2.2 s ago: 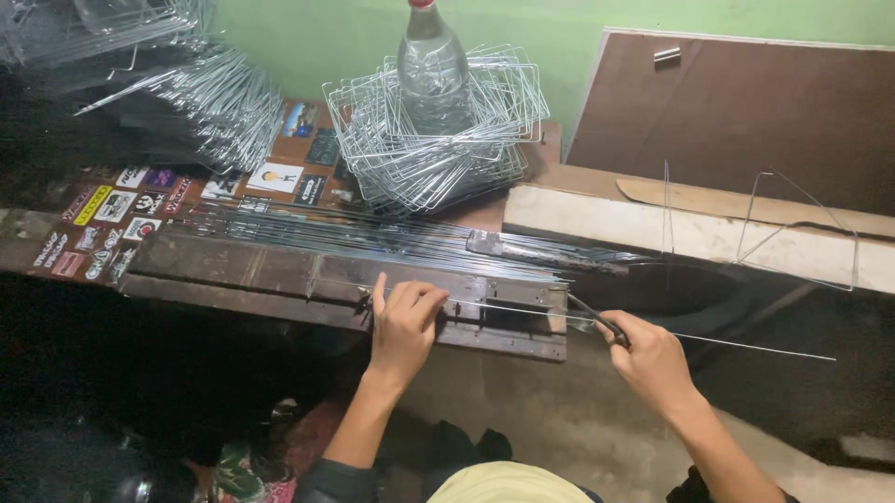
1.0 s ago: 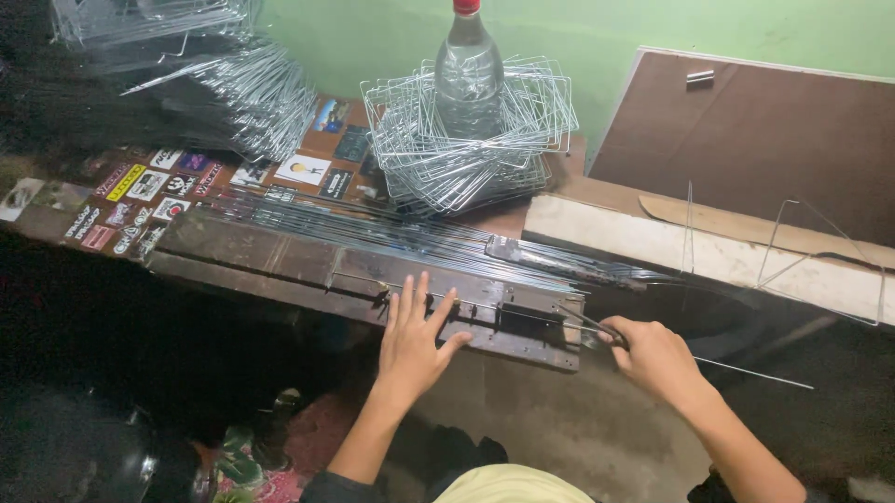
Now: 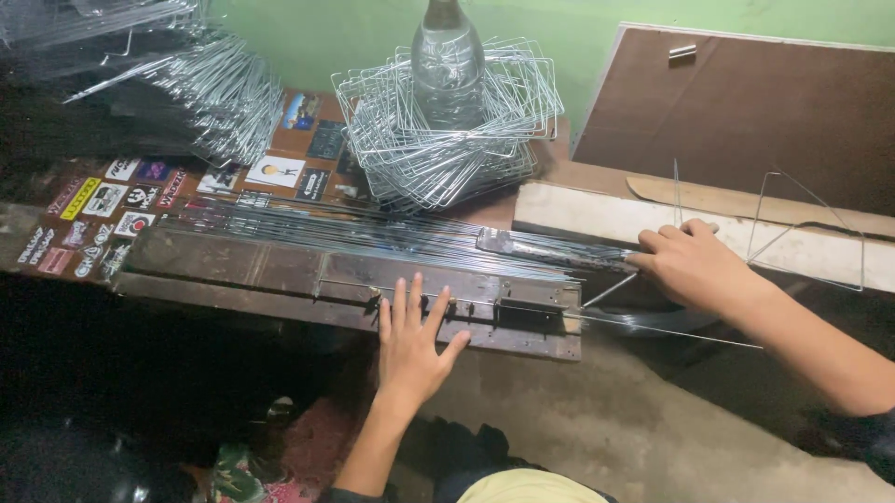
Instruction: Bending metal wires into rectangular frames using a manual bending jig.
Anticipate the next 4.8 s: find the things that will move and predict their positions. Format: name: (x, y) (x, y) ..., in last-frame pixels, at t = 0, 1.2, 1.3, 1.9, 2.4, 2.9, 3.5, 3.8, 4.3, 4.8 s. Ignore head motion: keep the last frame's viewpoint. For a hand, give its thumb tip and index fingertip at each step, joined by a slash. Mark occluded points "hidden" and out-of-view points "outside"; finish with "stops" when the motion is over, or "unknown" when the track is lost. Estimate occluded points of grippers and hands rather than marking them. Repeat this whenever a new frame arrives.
metal bending lever tool: (636, 274) (594, 269) (591, 268) (592, 274) (600, 281) (614, 293) (620, 320) (614, 331) (620, 323) (576, 405)
right hand: (659, 271)/(631, 255) (630, 260)/(626, 255) (617, 258)/(616, 254) (620, 269)/(627, 269) (630, 280)/(631, 271) (632, 312)/(645, 300) (636, 345)/(650, 343) (625, 365)/(637, 363) (625, 340)/(633, 343) (574, 406)/(576, 406)

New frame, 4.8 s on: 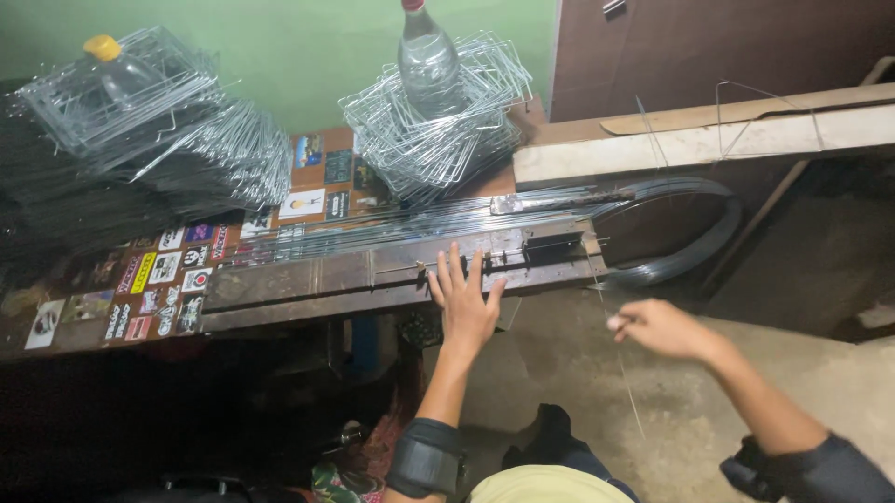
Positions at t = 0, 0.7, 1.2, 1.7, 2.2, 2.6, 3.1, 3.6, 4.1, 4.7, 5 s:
thin silver metal wire: (580, 243) (604, 219) (520, 233) (503, 251) stops
metal bending lever tool: (620, 323) (655, 331) (676, 277) (639, 230) (626, 220) (625, 222) (626, 211) (601, 213) (585, 214) (597, 221) (608, 231)
left hand: (503, 282)/(478, 252) (479, 248)/(483, 240) (472, 322)/(472, 313) (503, 360)/(498, 336) (493, 293)/(484, 268) (500, 282)/(495, 252) (499, 288)/(494, 256) (501, 289)/(496, 257) stops
right hand: (618, 322)/(620, 326) (630, 334)/(623, 320) (672, 278)/(675, 270) (641, 234)/(647, 235) (625, 232)/(639, 230) (624, 232)/(629, 229) (637, 208)/(648, 201) (622, 199)/(629, 192) (599, 187)/(598, 187) (619, 210)/(624, 205) (627, 231)/(633, 227)

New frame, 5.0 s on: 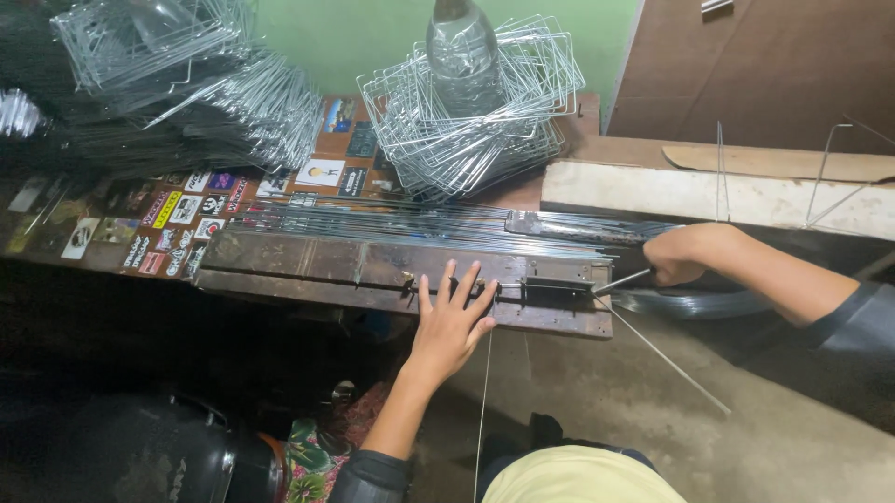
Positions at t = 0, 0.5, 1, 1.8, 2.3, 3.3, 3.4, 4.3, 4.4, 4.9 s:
metal bending lever tool: (640, 274) (648, 290) (646, 306) (616, 365) (648, 322) (653, 295) (657, 290) (651, 313) stops
left hand: (494, 321)/(495, 284) (492, 316)/(495, 280) (491, 316)/(492, 280) (493, 329)/(493, 291) (494, 326)/(492, 284) (495, 326)/(493, 284) (492, 329)/(495, 286) (494, 348)/(495, 286) stops
right hand: (663, 280)/(672, 276) (665, 300)/(680, 300) (662, 326)/(688, 338) (666, 361)/(666, 345) (658, 333)/(668, 333) (669, 308)/(692, 307) (677, 299)/(694, 301) (694, 345)/(697, 348) (703, 348)/(699, 346) (674, 336)/(687, 343)

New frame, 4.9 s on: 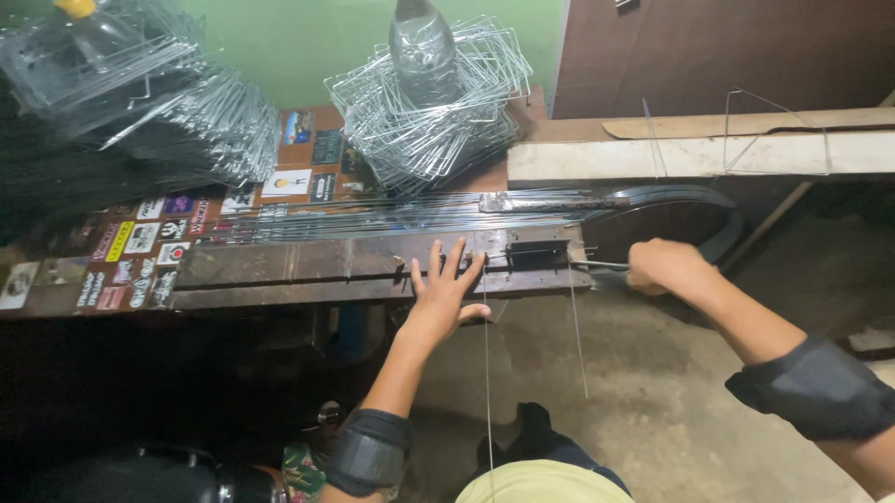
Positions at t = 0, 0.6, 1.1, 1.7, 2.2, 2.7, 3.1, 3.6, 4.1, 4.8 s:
thin silver metal wire: (492, 253) (494, 253) (472, 268) (461, 301) (442, 324) (444, 318) (454, 323) (453, 323) (452, 325) (451, 330)
metal bending lever tool: (621, 267) (582, 292) (578, 301) (565, 298) (582, 273) (600, 248) (602, 246) (588, 239) (585, 239) (620, 219)
left hand: (489, 314)/(482, 257) (481, 301)/(482, 257) (469, 298)/(455, 261) (449, 318)/(457, 311) (436, 317)/(443, 309) (447, 325)/(436, 286) (457, 336)/(449, 288) (442, 296)/(436, 269) (450, 296)/(445, 264) (449, 299)/(444, 266)
right hand: (640, 277)/(651, 282) (571, 309)/(570, 315) (555, 316)/(551, 322) (547, 311)/(546, 305) (574, 288)/(583, 286) (584, 256)/(589, 253) (589, 253)/(590, 251) (584, 251)/(587, 251) (581, 254)/(587, 255) (620, 224)/(627, 220)

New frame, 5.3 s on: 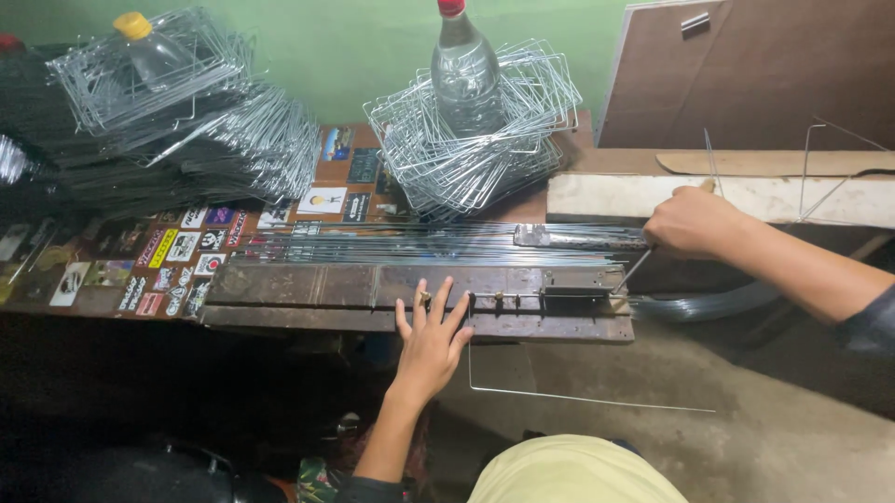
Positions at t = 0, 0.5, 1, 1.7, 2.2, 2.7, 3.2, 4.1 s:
metal bending lever tool: (645, 257) (631, 253) (624, 258) (638, 266) (645, 267) (655, 287) (655, 306) (653, 309)
right hand: (667, 244)/(676, 240) (648, 232)/(656, 232) (634, 233)/(636, 233) (670, 249)/(664, 253) (682, 218)/(656, 223) (687, 295)/(700, 293) (688, 328)/(703, 329) (667, 325)/(679, 326)

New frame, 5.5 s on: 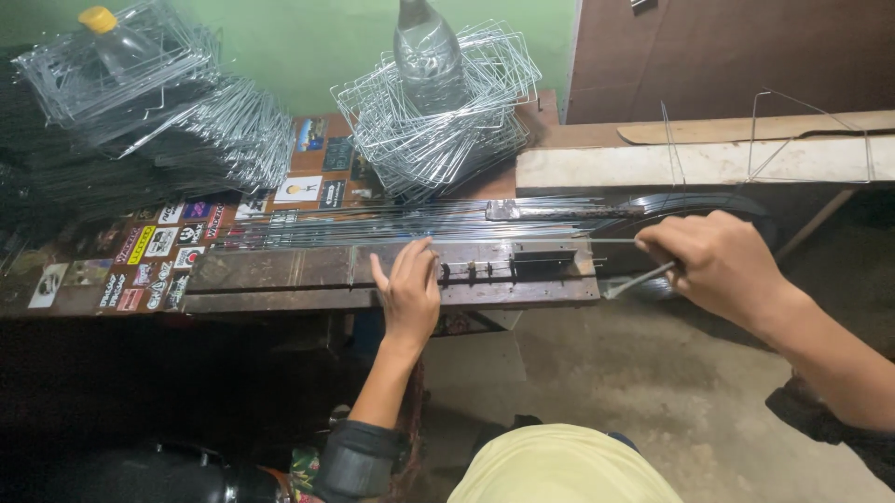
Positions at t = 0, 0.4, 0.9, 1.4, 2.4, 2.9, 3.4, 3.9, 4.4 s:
thin silver metal wire: (431, 243) (417, 232) (438, 272) (441, 290) (435, 295) stops
metal bending lever tool: (656, 272) (666, 254) (616, 260) (606, 260) (593, 259) (596, 249) (595, 249) (601, 248) (622, 246)
left hand: (433, 264)/(435, 260) (419, 257)/(425, 251) (434, 309)/(436, 286) (440, 323)/(438, 286) (434, 330)/(432, 295) (417, 297)/(418, 279) (436, 291)/(430, 270) stops
right hand: (653, 252)/(648, 242) (651, 226)/(654, 218) (606, 248)/(619, 248) (606, 258)/(610, 254) (598, 260)/(604, 258) (581, 259)/(612, 251) (584, 260)/(607, 253) (592, 262)/(605, 247) (633, 249)/(646, 238)

